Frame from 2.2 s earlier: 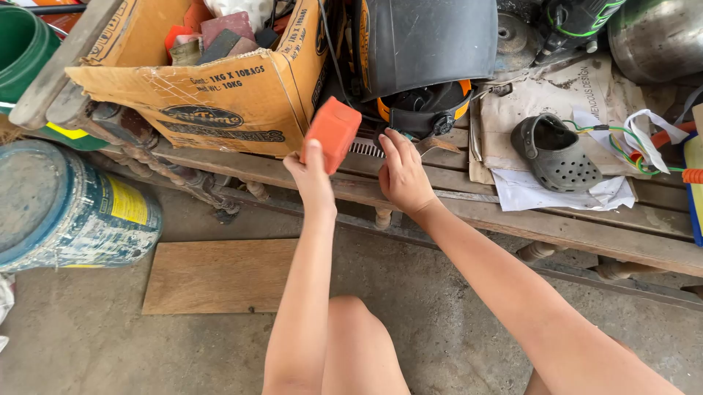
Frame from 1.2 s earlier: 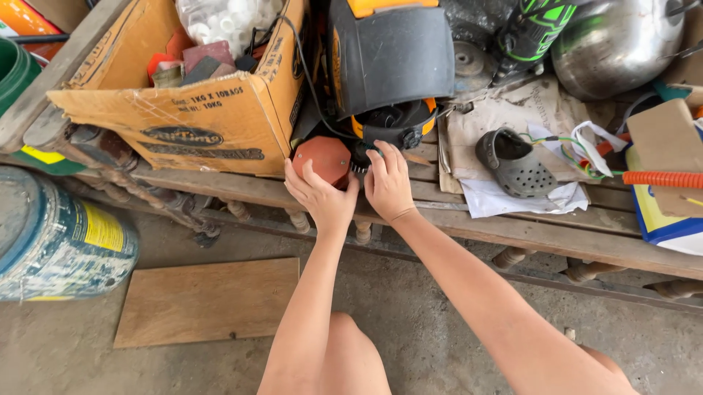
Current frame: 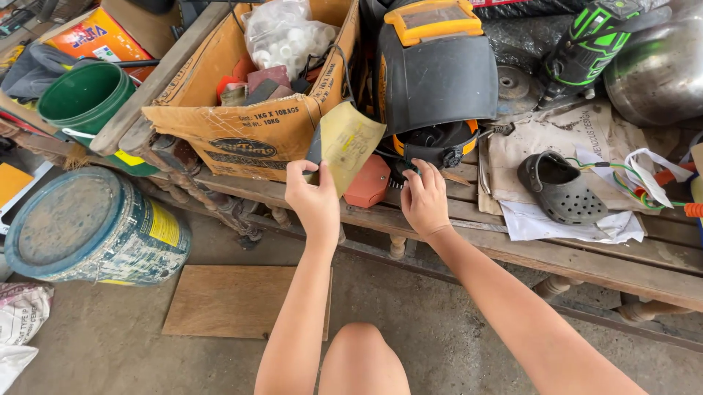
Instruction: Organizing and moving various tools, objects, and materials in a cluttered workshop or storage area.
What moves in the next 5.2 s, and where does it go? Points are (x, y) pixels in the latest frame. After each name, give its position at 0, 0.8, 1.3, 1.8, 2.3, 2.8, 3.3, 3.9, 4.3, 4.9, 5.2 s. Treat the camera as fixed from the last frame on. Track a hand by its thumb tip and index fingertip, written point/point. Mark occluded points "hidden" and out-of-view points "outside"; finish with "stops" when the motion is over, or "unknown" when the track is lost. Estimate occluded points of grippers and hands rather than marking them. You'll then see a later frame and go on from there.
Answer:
yellowish sandpaper sheet: (346, 145) (341, 58) (300, 73) stops
small gray clog shoe: (561, 189) (561, 189) (561, 189) (561, 189) (561, 189) (561, 189) (561, 189) (561, 189) (583, 172) (615, 173) (615, 173)
long white fabric strip: (643, 173) (643, 173) (643, 173) (643, 173) (643, 173) (643, 173) (643, 173) (643, 173) (643, 173) (643, 173) (662, 162)
small blue printed packet: hidden hidden hidden hidden hidden hidden hidden hidden hidden (609, 201) (619, 215)
left hand: (323, 163)/(315, 170) (267, 54)/(260, 54) (254, 57)/(246, 46) (250, 55)/(246, 51) (281, 58)/(276, 46) (516, 168)/(519, 151) (535, 184)/(519, 157) (531, 180)/(515, 159) (522, 175)/(512, 157) (597, 181)/(594, 176) (640, 163)/(634, 175)
right hand: (408, 184)/(407, 172) (344, 74)/(346, 48) (298, 60)/(309, 64) (293, 46)/(294, 25) (424, 133)/(420, 116) (560, 164)/(562, 149) (626, 184)/(657, 160) (615, 169)/(628, 140) (582, 190)/(586, 168) (619, 207)/(625, 203) (594, 221)/(605, 213)

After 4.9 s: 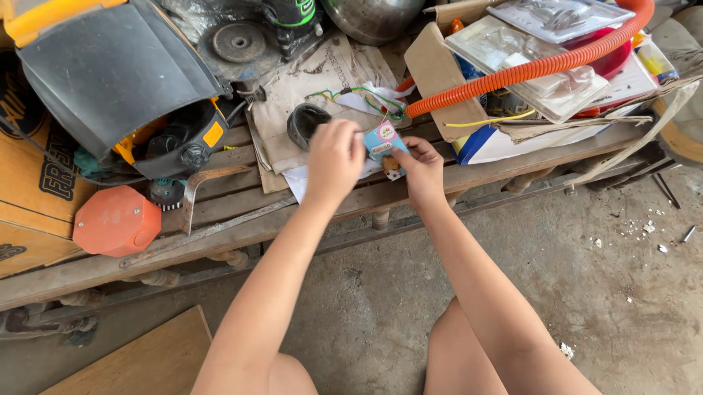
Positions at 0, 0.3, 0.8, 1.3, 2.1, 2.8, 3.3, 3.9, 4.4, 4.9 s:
small gray clog shoe: (309, 127) (309, 127) (309, 127) (309, 127) (309, 127) (309, 127) (309, 127) (309, 127) (320, 138) (334, 151)
long white fabric strip: (373, 101) (399, 99) (327, 79) (297, 132) (299, 131) (272, 147) (391, 157) (341, 180) (337, 182) (361, 170)
small blue printed packet: (386, 147) (397, 156) (267, 115) (237, 141) hidden hidden hidden hidden hidden hidden
left hand: (359, 136)/(356, 132) (393, 103)/(395, 115) (238, 68)/(232, 82) (197, 109)/(188, 127) (237, 139)/(231, 144) (251, 136)/(245, 123) (317, 191)/(303, 173) (288, 170)/(293, 158) (316, 160)/(306, 149) (300, 153)/(289, 138)
right hand: (394, 149)/(398, 143) (382, 170)/(387, 159) (383, 168)/(382, 164) (373, 164)/(379, 140) (320, 129)/(317, 123) (287, 167)/(305, 122) (415, 127)/(411, 122) (343, 177)/(355, 135) (347, 175)/(358, 123) (364, 147)/(374, 131)

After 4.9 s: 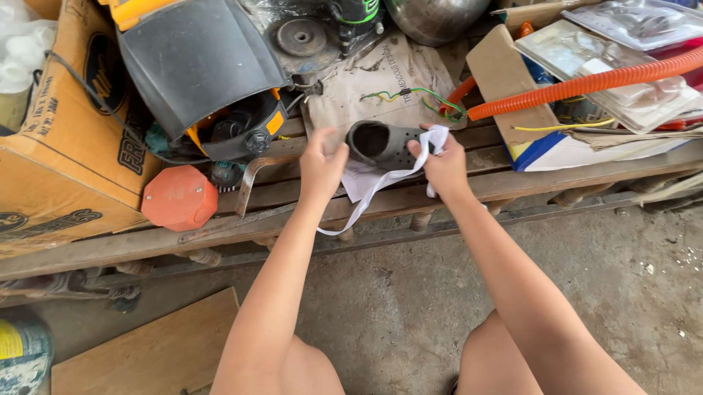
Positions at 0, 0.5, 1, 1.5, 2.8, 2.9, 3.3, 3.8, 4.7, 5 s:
black and yellow welding helmet: (200, 64) (200, 64) (200, 64) (200, 64) (183, 71) (188, 66) (177, 43) (183, 45) (210, 62) (210, 62)
small gray clog shoe: (384, 145) (401, 141) (398, 136) stops
long white fabric strip: (406, 167) (410, 170) (418, 171) (405, 168) (332, 213) (331, 213) (331, 183) (328, 160) (430, 138) (474, 137)
black plastering trowel: hidden hidden hidden hidden hidden hidden hidden hidden (383, 120) (425, 114)
rusty bent metal bracket: (253, 170) (253, 170) (253, 170) (253, 170) (253, 170) (253, 170) (253, 170) (272, 131) hidden hidden
left hand: (345, 146)/(335, 131) (329, 139)/(325, 141) (330, 142)/(313, 136) (343, 148)/(339, 141) (225, 162)/(218, 141) (218, 149)/(211, 143) (206, 124)/(199, 115) (207, 129)/(201, 117) (316, 144)/(300, 144) (391, 122)/(398, 131)
right hand: (410, 144)/(420, 128) (433, 141)/(447, 134) (443, 145)/(448, 131) (419, 149)/(427, 119) (319, 172)/(317, 164) (318, 173)/(316, 163) (316, 143)/(317, 136) (308, 103)/(302, 108) (417, 101)/(420, 105) (469, 94)/(468, 101)

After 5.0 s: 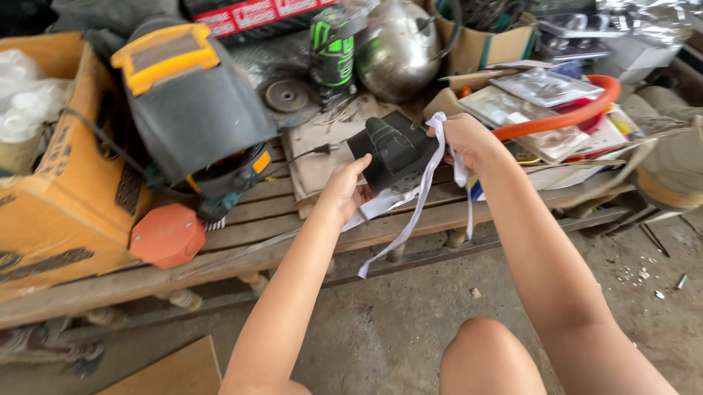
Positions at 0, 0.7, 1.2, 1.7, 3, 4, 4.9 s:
long white fabric strip: (435, 165) (440, 122) (436, 138) (343, 186) (352, 181) (419, 173) (415, 172)
black plastering trowel: (393, 149) (505, 70) (526, 77) stops
rusty bent metal bracket: hidden hidden hidden hidden (322, 165) (399, 123) (411, 127)
long thin metal blade: (269, 241) (269, 241) (269, 241) (269, 241) (271, 228) (375, 112) (372, 110)
left hand: (365, 154)/(371, 162) (399, 86)/(399, 94) (401, 103)/(402, 107) (299, 190)/(296, 184) (287, 227)/(285, 224) (366, 142)/(362, 138) (385, 134)/(381, 135)
right hand: (427, 130)/(427, 135) (485, 85)/(493, 85) (461, 93)/(466, 90) (341, 183)/(339, 173) (348, 179)/(351, 177) (408, 152)/(409, 155) (413, 157)/(423, 139)

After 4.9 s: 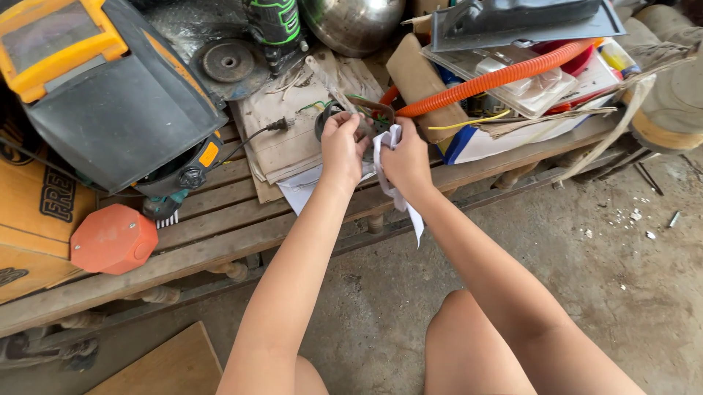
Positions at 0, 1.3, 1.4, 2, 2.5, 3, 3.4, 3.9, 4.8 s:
black and yellow welding helmet: (104, 104) (104, 104) (104, 104) (104, 104) (102, 83) (128, 88) (134, 83) (187, 64) (127, 56)
long white fabric strip: (388, 159) (332, 197) (333, 200) (277, 210) (233, 150) (257, 162) (270, 184) (322, 105) (288, 130)
rusty bent metal bracket: (379, 109) (299, 160) (300, 163) (285, 178) (271, 190) stops
long thin metal blade: (333, 88) (279, 197) (282, 198) (257, 213) (340, 187) stops
left hand: (351, 115)/(348, 116) (246, 201)/(240, 224) (240, 200)/(235, 219) (221, 204)/(217, 218) (217, 205)/(216, 216) (211, 203)/(209, 211) (208, 205)/(204, 208) (210, 203)/(202, 202) (185, 118)/(128, 128)
right hand: (384, 142)/(395, 119) (323, 183)/(324, 163) (318, 183)/(324, 169) (235, 155)/(243, 169) (212, 105)/(210, 108) (252, 111)/(251, 128) (255, 130)/(255, 139) (312, 60)/(300, 74) (299, 79)/(294, 85)

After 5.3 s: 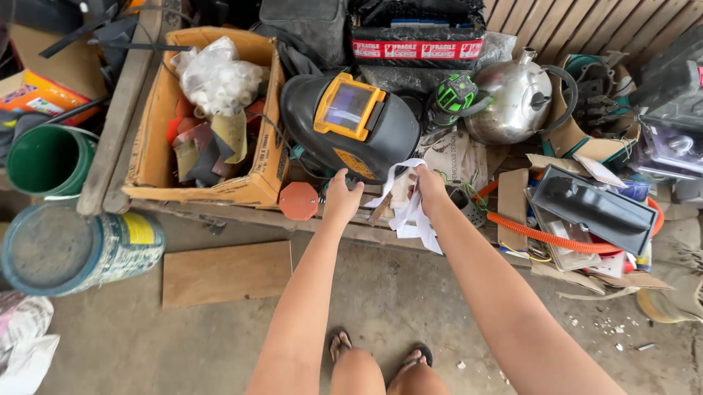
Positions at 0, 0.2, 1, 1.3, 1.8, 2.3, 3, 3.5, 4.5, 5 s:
black and yellow welding helmet: (349, 123) (358, 129) (382, 113) (381, 112) (370, 108) (370, 108) (370, 108) (370, 108) hidden hidden
long white fabric strip: (404, 192) (415, 196) (414, 151) (418, 136) (344, 136) (264, 173) (87, 208) (2, 232) outside outside
small blue printed packet: hidden hidden hidden hidden hidden hidden (77, 202) (5, 218) outside outside
left hand: (361, 185)/(343, 170) (353, 172)/(338, 159) (352, 133)/(337, 126) (344, 136)/(333, 132) (340, 137)/(355, 137) (259, 169)/(259, 166) (104, 226)/(117, 227) outside outside outside
right hand: (415, 166)/(411, 168) (426, 164)/(422, 167) (410, 124)/(418, 133) (429, 114)/(444, 111) (342, 126)/(336, 119) (272, 172)/(262, 165) (83, 182)/(87, 172) (17, 231)/(5, 219) outside outside

